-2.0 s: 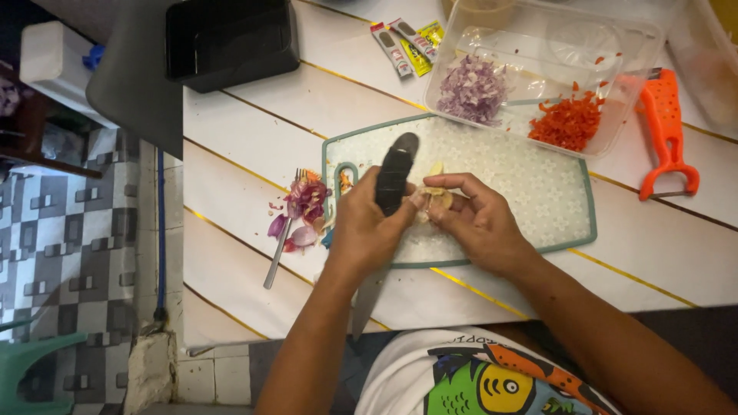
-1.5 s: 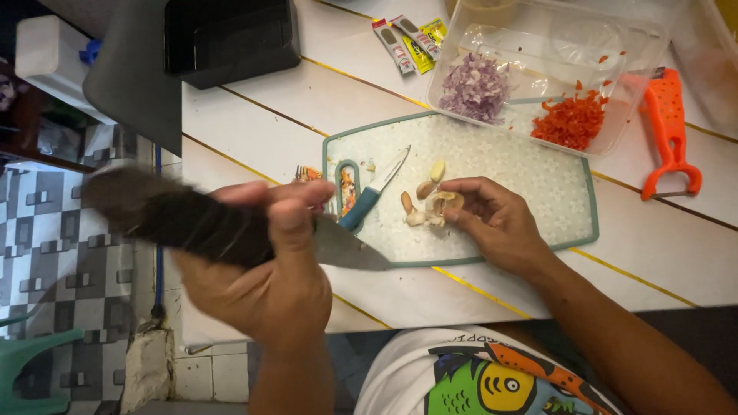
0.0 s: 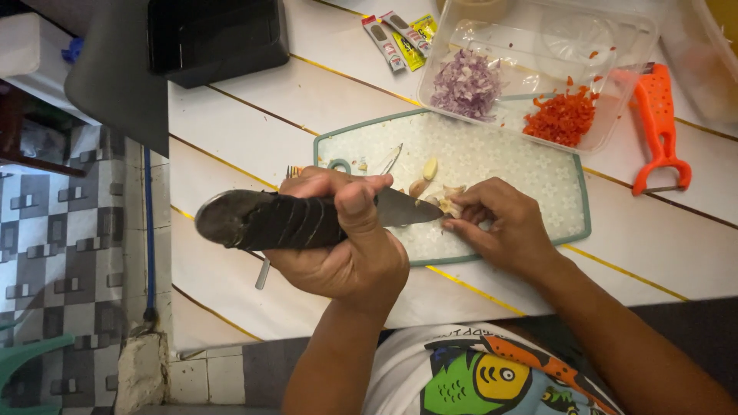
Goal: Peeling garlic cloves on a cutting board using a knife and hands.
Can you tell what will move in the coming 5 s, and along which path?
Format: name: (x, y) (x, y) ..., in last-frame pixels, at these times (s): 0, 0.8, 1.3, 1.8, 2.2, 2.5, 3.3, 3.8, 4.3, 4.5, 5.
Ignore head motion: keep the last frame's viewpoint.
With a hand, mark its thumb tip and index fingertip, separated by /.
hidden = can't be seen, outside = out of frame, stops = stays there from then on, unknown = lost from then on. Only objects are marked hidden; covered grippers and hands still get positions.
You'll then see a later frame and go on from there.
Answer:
large black-handled knife: (344, 214) (340, 212) (344, 213) (349, 212) (354, 218) (375, 233) (367, 222) (370, 220) (357, 214) (358, 212) (355, 204)
left hand: (353, 181)/(325, 188) (356, 175)/(330, 185) (357, 178)/(338, 187) (368, 177)/(341, 186) (380, 178)/(352, 192) (406, 193)/(371, 206) (392, 190)/(366, 201) (400, 174)/(373, 193) (386, 175)/(359, 189) (384, 172)/(360, 187) (380, 164)/(361, 180)
right hand: (445, 225)/(451, 203) (448, 223)/(445, 205) (448, 224)/(445, 205) (448, 224)/(445, 205) (448, 224)/(445, 204) (444, 225)/(443, 205) (453, 213)/(442, 200) (452, 211)/(445, 197) (452, 212)/(446, 196) (445, 222)/(444, 197) (443, 219)/(445, 198)

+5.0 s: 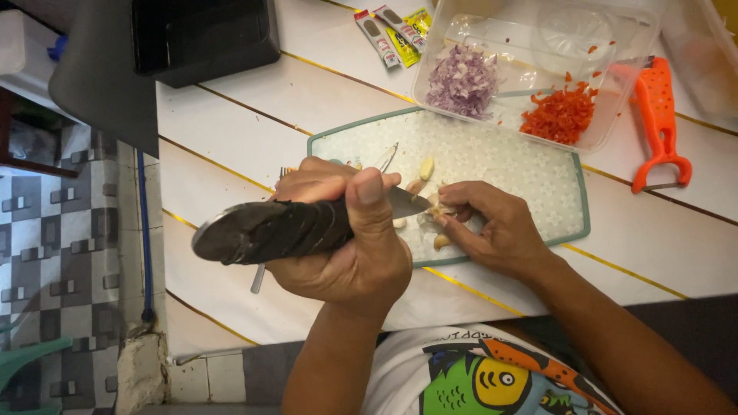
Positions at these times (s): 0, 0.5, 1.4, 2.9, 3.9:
large black-handled knife: (344, 217) (352, 219) (359, 224) (269, 250) (299, 258)
left hand: (369, 174)/(350, 191) (370, 174)/(355, 192) (385, 172)/(332, 168) (238, 225)/(233, 241) (273, 244)/(259, 255)
right hand: (439, 220)/(441, 199) (440, 226)/(439, 202) (451, 212)/(448, 199) (441, 211)/(435, 181) (438, 214)/(432, 185)

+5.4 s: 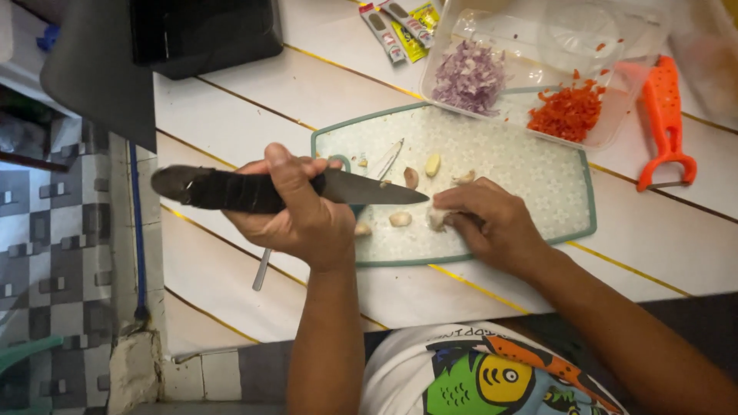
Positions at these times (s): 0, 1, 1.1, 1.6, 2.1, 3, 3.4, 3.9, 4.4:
large black-handled knife: (306, 188) (349, 218) (361, 243) (366, 259) (365, 252) (373, 256) (375, 255) (377, 257) (365, 252)
garlic bulb: (441, 216) (439, 196) (434, 192) (414, 210) (415, 213) (420, 223) (412, 212) (423, 224) (408, 225)
left hand: (272, 155)/(273, 168) (401, 178)/(367, 170) (419, 203)/(383, 188) (422, 221)/(402, 209) (400, 217)/(391, 206) (416, 225)/(408, 212) (414, 210)/(402, 205) (405, 208)/(399, 212) (397, 205)/(388, 207)
right hand: (447, 216)/(437, 205) (440, 200)/(435, 187) (435, 199)/(431, 186) (417, 208)/(411, 208) (430, 197)/(413, 199) (431, 209)/(417, 210) (425, 206)/(411, 206) (421, 224)/(403, 210) (418, 216)/(396, 207)

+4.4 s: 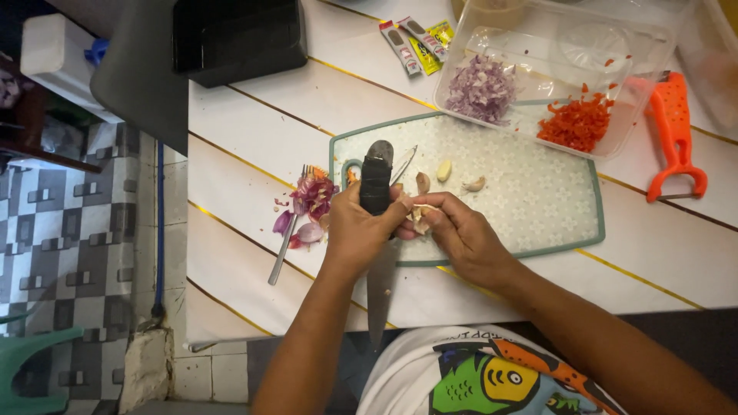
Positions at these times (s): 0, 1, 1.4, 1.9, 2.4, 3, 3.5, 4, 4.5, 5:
large black-handled knife: (378, 240) (298, 243) (371, 253) (378, 248) (376, 249) (381, 248) (388, 246) (372, 253) (357, 259) (381, 255)
garlic bulb: (420, 216) (431, 202) (430, 200) hidden hidden hidden hidden hidden hidden hidden
plump garlic clove: hidden hidden hidden (423, 198) (415, 203) (428, 215) (423, 206) (409, 217) (386, 223) (426, 213)
papery garlic skin: hidden hidden hidden hidden hidden hidden hidden (438, 202) (427, 178) (440, 179)
left hand: (410, 196)/(402, 199) (320, 203)/(308, 193) (415, 218)/(403, 191) (414, 207)/(410, 195) (410, 212)/(404, 197) (427, 226)/(418, 207) (438, 209)/(420, 197) (414, 223)/(403, 195) (394, 227)/(385, 209) (431, 217)/(412, 200)
right hand: (429, 207)/(409, 199) (447, 201)/(430, 187) (447, 201)/(430, 188) (459, 191)/(443, 185) (436, 213)/(428, 187) (441, 214)/(439, 214) (433, 202)/(430, 202) (450, 180)/(447, 183) (449, 167)/(449, 166) (446, 180)/(444, 179)

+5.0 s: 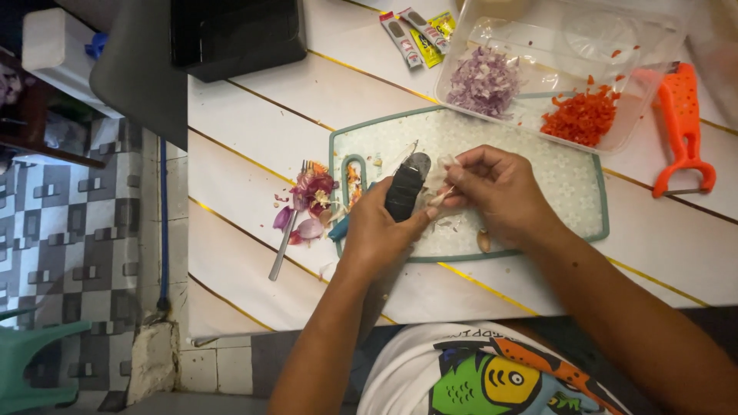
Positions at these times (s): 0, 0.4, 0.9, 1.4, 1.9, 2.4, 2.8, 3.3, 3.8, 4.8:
large black-handled knife: (385, 248) (383, 242) (372, 247) (288, 254) (264, 287) (249, 294) (261, 300) (248, 308) (249, 304) (197, 343)
plump garlic clove: (431, 204) (423, 208) (413, 212) stops
papery garlic skin: (445, 171) (422, 182) (420, 166) (385, 161) (360, 172) (337, 182) stops
small brownish garlic clove: (484, 241) (484, 241) (484, 241) (484, 241) (484, 241) (484, 241) (484, 242) (483, 244) (482, 246) (475, 209)
left hand: (436, 210)/(417, 193) (416, 200)/(406, 195) (405, 201)/(395, 197) (309, 205)/(295, 194) (272, 242)/(262, 227) (258, 253)/(250, 238) (265, 259)/(259, 244) (253, 268)/(246, 253) (251, 268)/(245, 253) (136, 352)/(155, 326)
right hand: (451, 172)/(450, 171) (427, 193)/(431, 182) (435, 176)/(438, 162) (400, 164)/(390, 155) (341, 177)/(336, 171) (452, 209)/(443, 192) (449, 223)/(447, 224) (366, 184)/(326, 186) (483, 262)/(473, 232) (470, 221)/(462, 203)

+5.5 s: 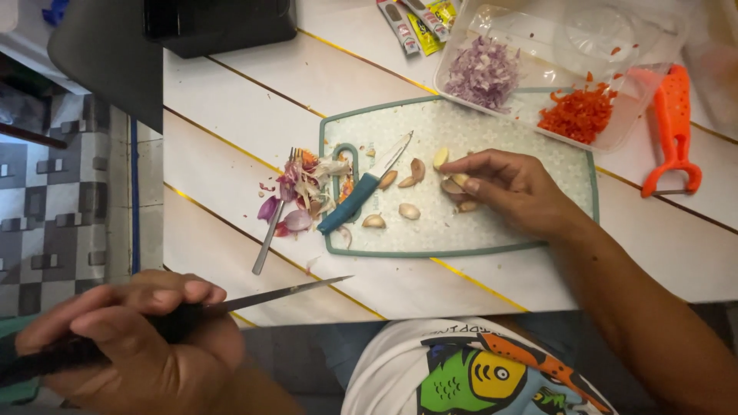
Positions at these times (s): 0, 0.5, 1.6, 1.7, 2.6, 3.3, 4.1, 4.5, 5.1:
large black-handled knife: (179, 319) (225, 285) (382, 193) (396, 203) (309, 171) (266, 215) (302, 199) (309, 195) (331, 190)
plump garlic clove: (455, 182) (462, 182) (452, 184) (453, 183) (437, 182) (438, 171) (437, 176) (444, 174) (433, 186)
left hand: (86, 312)/(101, 296) (138, 268)/(130, 276) (406, 154)/(383, 164) (438, 162)/(425, 183) (254, 126)/(261, 159) (227, 186)/(216, 200) (266, 155)/(267, 179) (280, 147)/(276, 174) (319, 144)/(307, 166)
right hand: (463, 186)/(444, 170) (457, 197)/(446, 171) (452, 190)/(442, 177) (455, 192)/(443, 179) (432, 198)/(429, 177) (445, 198)/(437, 179) (437, 188)/(429, 169) (444, 184)/(428, 166) (438, 189)/(429, 178)

